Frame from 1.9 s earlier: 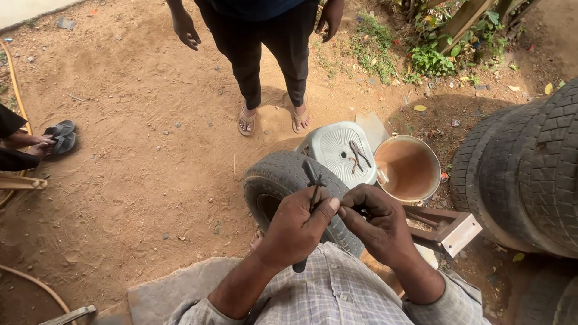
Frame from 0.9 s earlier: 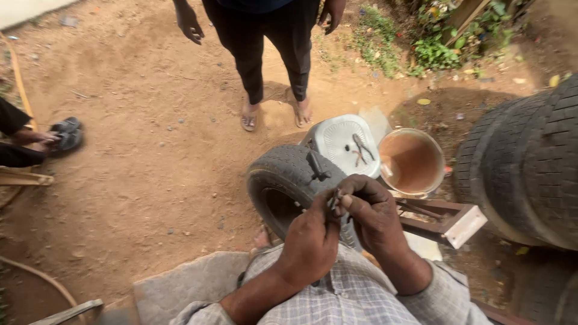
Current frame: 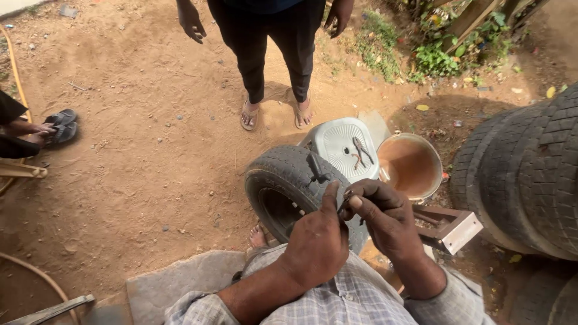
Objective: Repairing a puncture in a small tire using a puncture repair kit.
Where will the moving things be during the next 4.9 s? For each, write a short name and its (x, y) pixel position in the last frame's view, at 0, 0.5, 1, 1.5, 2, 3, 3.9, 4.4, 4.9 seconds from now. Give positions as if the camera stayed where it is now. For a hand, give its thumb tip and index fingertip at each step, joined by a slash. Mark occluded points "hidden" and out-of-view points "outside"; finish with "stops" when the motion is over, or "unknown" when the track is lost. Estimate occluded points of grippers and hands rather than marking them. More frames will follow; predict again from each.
black-handled plug insertion tool: (342, 209) (340, 208) (328, 206) (269, 222) (240, 233) (283, 214) (314, 191) (290, 213) (301, 218)
brown tire plug strip: (346, 200) (347, 199) (340, 202) (286, 188) (255, 203) (292, 181) (318, 179) (310, 178) (303, 163)
left hand: (342, 228)/(327, 180) (337, 229)/(325, 183) (328, 213)/(323, 166) (281, 204)/(277, 174) (255, 219)/(249, 212) (299, 203)/(292, 171) (314, 206)/(298, 164) (303, 191)/(291, 161) (298, 171)/(313, 165)
right hand: (358, 200)/(351, 195) (355, 205)/(349, 201) (368, 194)/(341, 189) (328, 180)/(322, 179) (314, 188)/(320, 181) (302, 181)/(295, 169) (323, 186)/(318, 182) (343, 164)/(319, 152) (297, 239)/(303, 197)

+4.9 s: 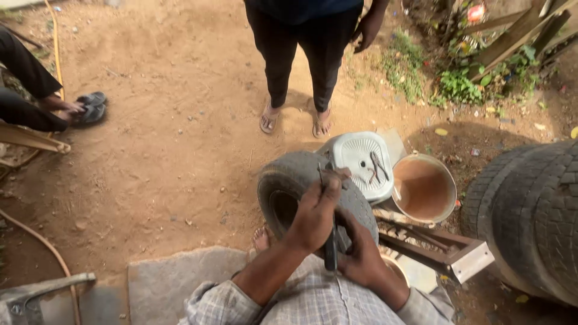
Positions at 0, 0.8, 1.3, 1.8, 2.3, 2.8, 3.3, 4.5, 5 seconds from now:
black-handled plug insertion tool: (329, 230) (383, 217) (365, 226) (383, 218) (380, 222) (384, 221) (391, 218) (294, 239) hidden
brown tire plug strip: (336, 173) (361, 168) (355, 174) (347, 169) (347, 170) (336, 177) (342, 177) (282, 211) hidden
brown tire plug strip: (372, 175) (372, 175) (372, 175) (372, 175) (372, 175) (372, 175) (372, 175) (372, 175) (376, 161)
left hand: (331, 181)/(345, 176) (333, 179)/(339, 180) (323, 182)/(324, 189) (326, 188)/(331, 191) (327, 191)/(332, 193) (318, 200)/(316, 208) (319, 200)/(319, 208) (301, 230)/(306, 242) unknown
right hand: (322, 251)/(331, 208) (364, 223)/(362, 210) (354, 226)/(365, 210) (365, 224)/(372, 209) (362, 228)/(371, 211) (366, 226)/(376, 209) (373, 222)/(383, 206) (380, 196)/(380, 201) (370, 166)/(378, 173)

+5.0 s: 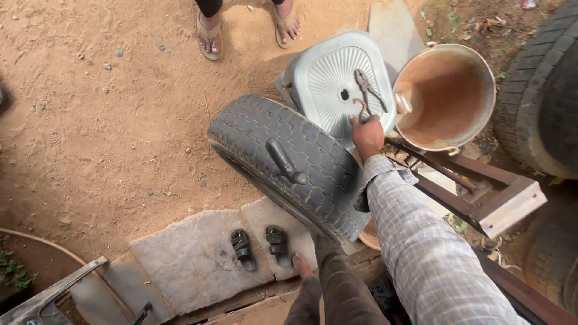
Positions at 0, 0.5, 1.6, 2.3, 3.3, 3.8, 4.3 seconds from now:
brown tire plug strip: (360, 108) (337, 236) hidden outside outside outside outside
right hand: (352, 118)/(367, 122) (352, 238)/(348, 248) outside outside outside outside outside

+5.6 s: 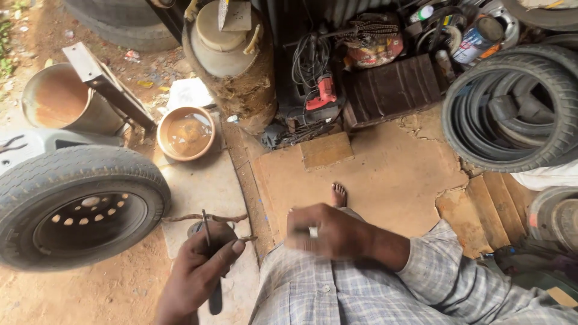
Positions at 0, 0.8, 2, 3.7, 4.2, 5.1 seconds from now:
black-handled plug insertion tool: (212, 269) (288, 218) hidden hidden (346, 100) (359, 115)
brown tire plug strip: (204, 218) (288, 174) (283, 117) hidden (303, 52) (310, 78)
brown tire plug strip: (246, 239) (317, 191) hidden hidden (335, 33) (337, 61)
left hand: (243, 247)/(237, 253) (315, 199)/(301, 211) (311, 127)/(307, 135) (279, 97)/(291, 98) (352, 53)/(344, 50) (348, 90)/(351, 85)
right hand: (291, 245)/(303, 247) (344, 151)/(345, 160) (343, 32)/(353, 53) outside (351, 32)/(336, 36) (351, 57)/(332, 54)

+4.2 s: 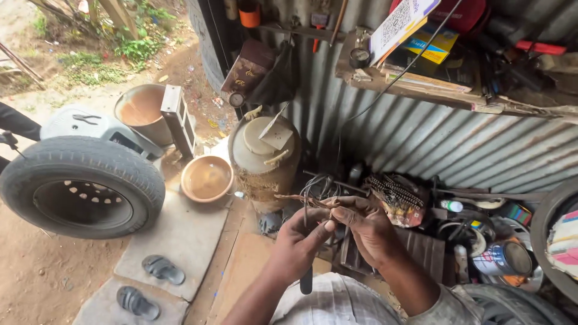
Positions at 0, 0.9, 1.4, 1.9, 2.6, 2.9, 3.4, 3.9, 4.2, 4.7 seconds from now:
black-handled plug insertion tool: (305, 253) (309, 271) (308, 271) (306, 275) (312, 273) (308, 274) (311, 274) (310, 274) (312, 273) (304, 273)
brown tire plug strip: (301, 199) (296, 217) (296, 217) (297, 224) (299, 220) (302, 220) (303, 227) (300, 227) (307, 228) (290, 227)
brown tire plug strip: (331, 202) (324, 220) (321, 235) (320, 243) (326, 241) (347, 214) (325, 221) (323, 226) (332, 226) (323, 237)
left hand: (330, 225)/(331, 217) (313, 247)/(322, 244) (310, 274)/(302, 261) (277, 229)/(273, 229) (281, 230)/(290, 234) (280, 229)/(289, 233) (296, 239)/(301, 244) (305, 244)/(299, 257) (311, 251)/(310, 254) (326, 246)/(318, 233)
right hand: (341, 211)/(331, 204) (333, 226)/(326, 212) (299, 247)/(294, 248) (301, 256)/(295, 256) (308, 254)/(302, 253) (327, 222)/(322, 201) (316, 236)/(315, 238) (311, 240)/(314, 246) (322, 240)/(315, 241) (329, 246)/(317, 221)

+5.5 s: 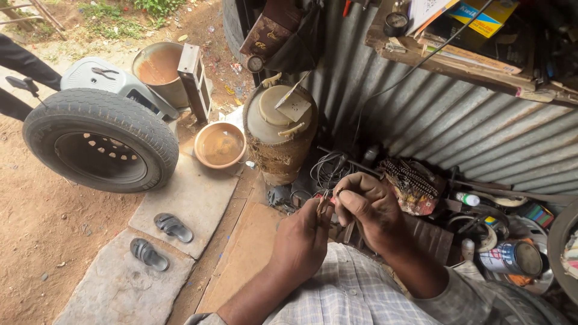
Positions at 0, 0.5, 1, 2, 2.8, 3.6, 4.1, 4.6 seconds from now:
black-handled plug insertion tool: (322, 221) (325, 214) (332, 214) (330, 214) (313, 227) (371, 226) (363, 228) (358, 229)
brown tire plug strip: (322, 208) (325, 204) (333, 210) (331, 206) (326, 184) (337, 188) (330, 190) (321, 193)
brown tire plug strip: (337, 195) (332, 192) (339, 200) (337, 195) (340, 193) (358, 160) (349, 172) (334, 192)
left hand: (330, 212)/(324, 212) (328, 218)/(326, 207) (331, 223)/(328, 209) (332, 221)/(329, 207) (332, 209)/(319, 178) (323, 195)/(319, 175) (311, 180)/(317, 177) (304, 187)/(306, 187)
right hand: (347, 194)/(339, 194) (340, 196)/(333, 193) (347, 202)/(340, 200) (346, 200)/(335, 198) (378, 195)/(341, 165) (350, 225)/(354, 203) (344, 228)/(344, 208) (340, 228)/(350, 207)

